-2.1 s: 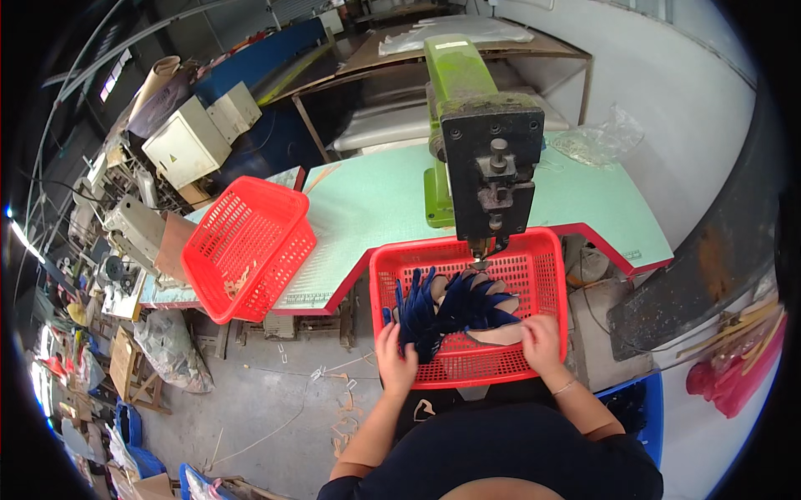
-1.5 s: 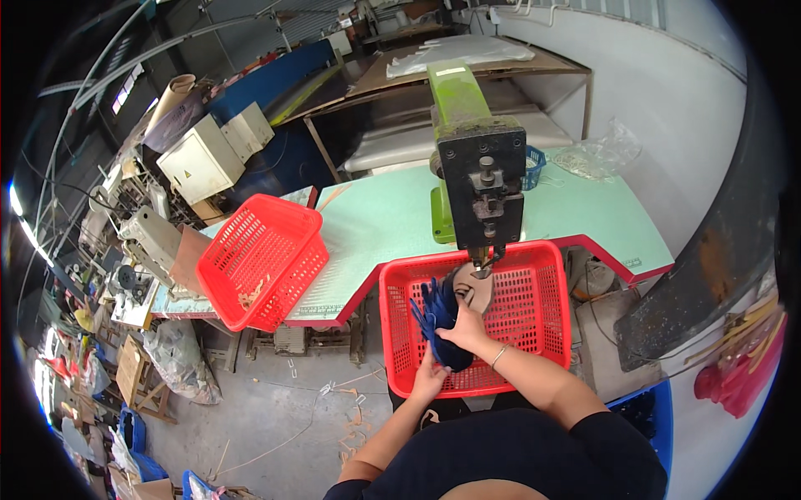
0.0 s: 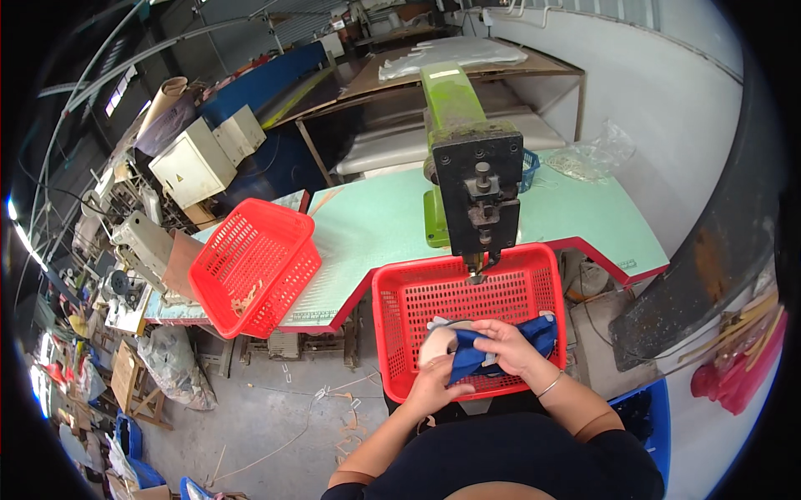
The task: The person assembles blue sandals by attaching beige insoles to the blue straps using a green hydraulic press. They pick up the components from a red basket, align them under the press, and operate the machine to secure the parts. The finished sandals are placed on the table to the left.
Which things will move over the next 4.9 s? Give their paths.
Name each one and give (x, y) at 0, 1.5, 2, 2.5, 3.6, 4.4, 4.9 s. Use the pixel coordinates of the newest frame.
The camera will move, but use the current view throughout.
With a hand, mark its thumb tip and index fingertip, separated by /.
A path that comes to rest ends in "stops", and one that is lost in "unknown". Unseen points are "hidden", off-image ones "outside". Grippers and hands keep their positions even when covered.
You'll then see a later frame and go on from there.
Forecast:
stack of blue and beige sandal uppers: (488, 346) (503, 353) stops
blue sandal upper with beige lining and strap: (461, 350) (457, 334) (468, 338) (472, 339) (489, 295) (466, 297) (462, 304)
left hand: (464, 377)/(467, 364) (445, 348)/(452, 337) (458, 339)/(458, 328) (463, 336)/(463, 333) (475, 293)/(477, 298) (443, 291)/(446, 295) (434, 302)/(444, 302)
right hand: (477, 340)/(471, 327) (474, 330)/(474, 328) (477, 341)/(476, 334) (490, 323)/(486, 318) (517, 272)/(511, 281) (489, 283)/(485, 285) (478, 284)/(477, 286)

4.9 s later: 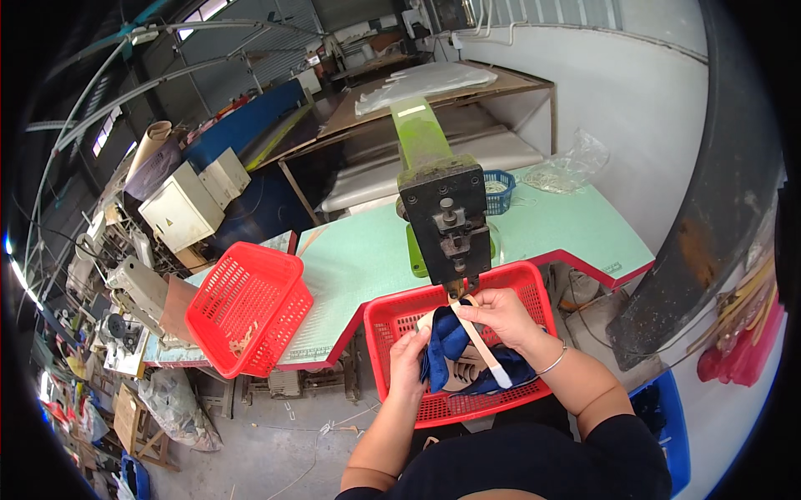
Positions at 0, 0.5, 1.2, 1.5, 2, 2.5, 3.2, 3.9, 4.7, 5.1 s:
blue sandal upper with beige lining and strap: (449, 329) (458, 324) (474, 322) (468, 323) (469, 320) (455, 335) (495, 335) (502, 319) (495, 279) (489, 298)
left hand: (422, 330)/(432, 329) (458, 322)/(454, 313) (452, 325)/(453, 323) (441, 327)/(445, 326) (454, 311)/(450, 307) (433, 319)/(430, 318) (467, 318)/(469, 315) (461, 316)/(466, 318) (467, 311)/(474, 311) (441, 293)/(447, 291)
right hand: (462, 309)/(461, 311) (463, 306)/(468, 299) (482, 308)/(476, 303) (469, 313)/(465, 308) (468, 312)/(472, 303) (465, 338)/(466, 326) (499, 327)/(500, 325) (502, 311)/(507, 314) (480, 269)/(478, 266) (490, 283)/(490, 283)

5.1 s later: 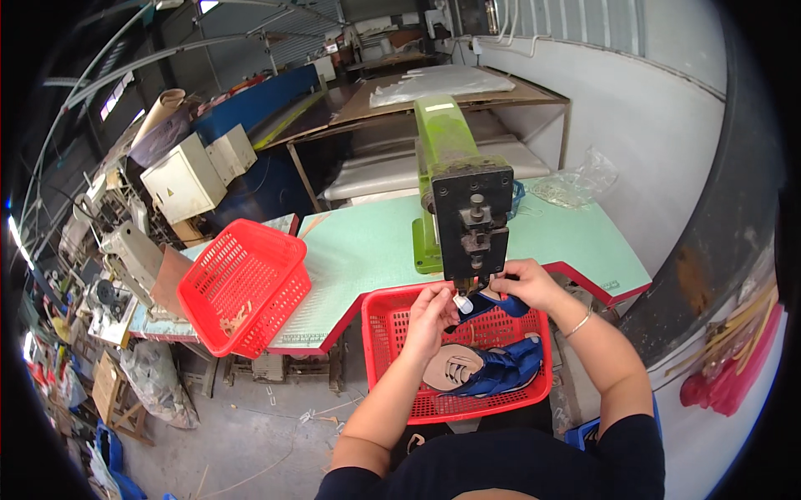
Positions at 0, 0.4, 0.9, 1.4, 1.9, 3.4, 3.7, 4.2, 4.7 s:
blue sandal upper with beige lining and strap: (491, 300) (489, 304) (490, 307) (489, 310) (487, 310) (449, 341) (443, 347) (441, 354) (444, 378)
left hand: (444, 291)/(449, 289) (449, 291)/(451, 296) (463, 305)/(455, 302) (458, 303)/(451, 301) (454, 293)/(456, 286) (419, 364)/(419, 363) (413, 371)/(412, 374) (413, 371)/(414, 371) (428, 374)/(420, 361)
right hand: (492, 285)/(492, 286) (496, 295)/(496, 292) (495, 298)/(492, 293) (492, 301)/(493, 298) (492, 301)/(493, 298) (466, 360)/(461, 356) (459, 365)/(455, 361) (445, 379)/(445, 357) (449, 373)/(444, 363)

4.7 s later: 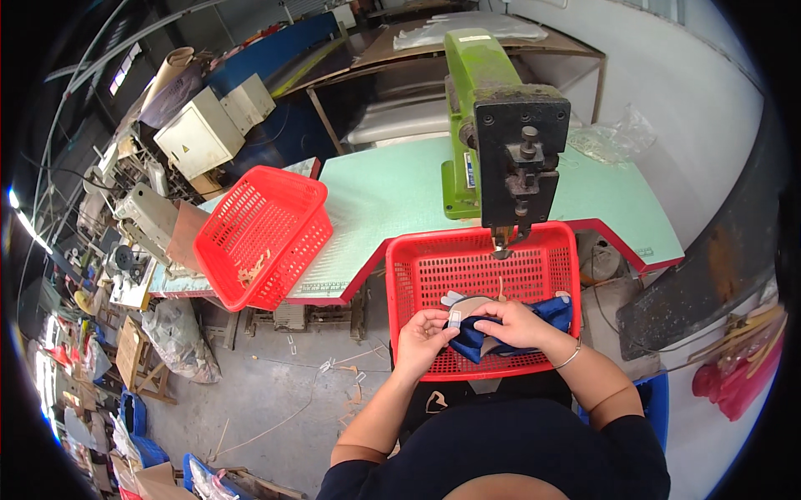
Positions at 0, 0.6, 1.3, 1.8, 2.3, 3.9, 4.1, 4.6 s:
blue sandal upper with beige lining and strap: (472, 335) (384, 229) (356, 231) stops
blue sandal upper with beige lining and strap: hidden hidden hidden hidden (485, 325) (451, 309) (456, 306) (481, 319)
red plastic basket with beige scraps: (262, 237) (262, 237) (256, 238) (264, 221) (255, 225) stops
left hand: (456, 330)/(448, 315) (344, 245)/(346, 230) (260, 277)/(258, 259) (255, 282)/(232, 259) (470, 351)/(476, 344) (460, 319)/(458, 313) (463, 314)/(462, 308) (472, 314)/(470, 296)
right hand: (478, 329)/(473, 319) (504, 286)/(494, 292) (511, 317)/(513, 314) (505, 335)/(504, 322) (505, 340)/(503, 322) (473, 315)/(470, 312) (476, 312)/(480, 308) (496, 316)/(499, 308)

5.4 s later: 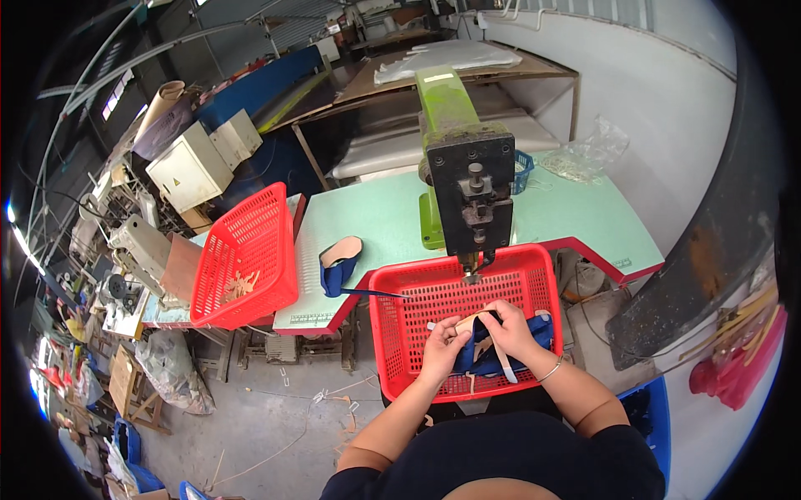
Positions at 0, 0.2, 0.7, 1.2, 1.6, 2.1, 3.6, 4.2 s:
blue sandal upper with beige lining and strap: (473, 335) (472, 335) (491, 301) (489, 294) (468, 298) (455, 298) (491, 301) (475, 304)
left hand: (466, 331)/(460, 315) (468, 331)/(469, 319) (483, 294)/(481, 300) (474, 284)/(469, 295) (443, 291)/(447, 298) (435, 283)/(433, 295) (465, 293)/(470, 293) (446, 298)/(452, 300)
right hand: (483, 315)/(487, 313) (486, 313)/(484, 314) (517, 274)/(514, 281) (515, 271)/(508, 275) (489, 275)/(487, 280) (483, 282)/(482, 284) (499, 284)/(486, 276) (475, 287)/(472, 282)

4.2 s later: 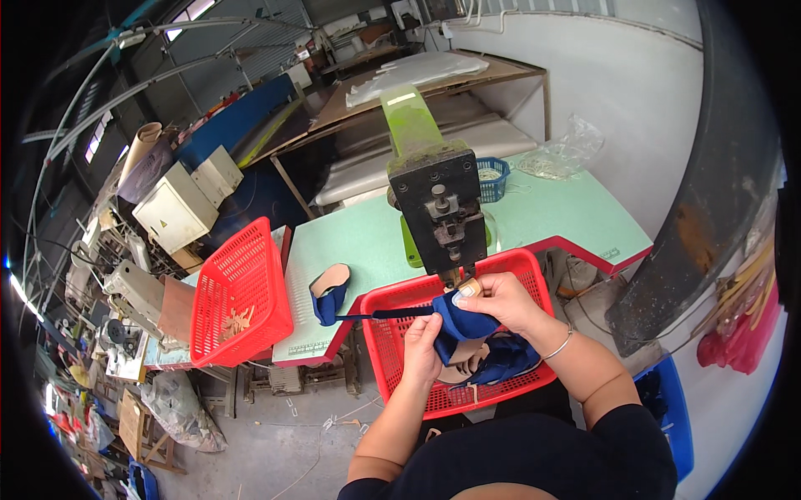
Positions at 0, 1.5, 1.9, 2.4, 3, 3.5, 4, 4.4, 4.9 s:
blue sandal upper with beige lining and strap: (464, 317) (480, 347) (495, 338) (500, 315) (497, 309) (495, 273) (485, 272) (484, 290) (482, 297)
left hand: (435, 315)/(442, 316) (454, 323)/(456, 319) (429, 320)/(422, 304) (470, 305)/(469, 304) (461, 300)/(459, 304) (460, 301)/(464, 301) (451, 299)/(453, 301) (444, 280)/(443, 279) (439, 282)/(432, 277)
right hand: (462, 301)/(458, 296) (484, 336)/(483, 319) (493, 330)/(492, 320) (502, 308)/(498, 305) (498, 295)/(497, 294) (487, 265)/(487, 258) (476, 258)/(470, 252) (490, 278)/(487, 269) (486, 287)/(487, 280)

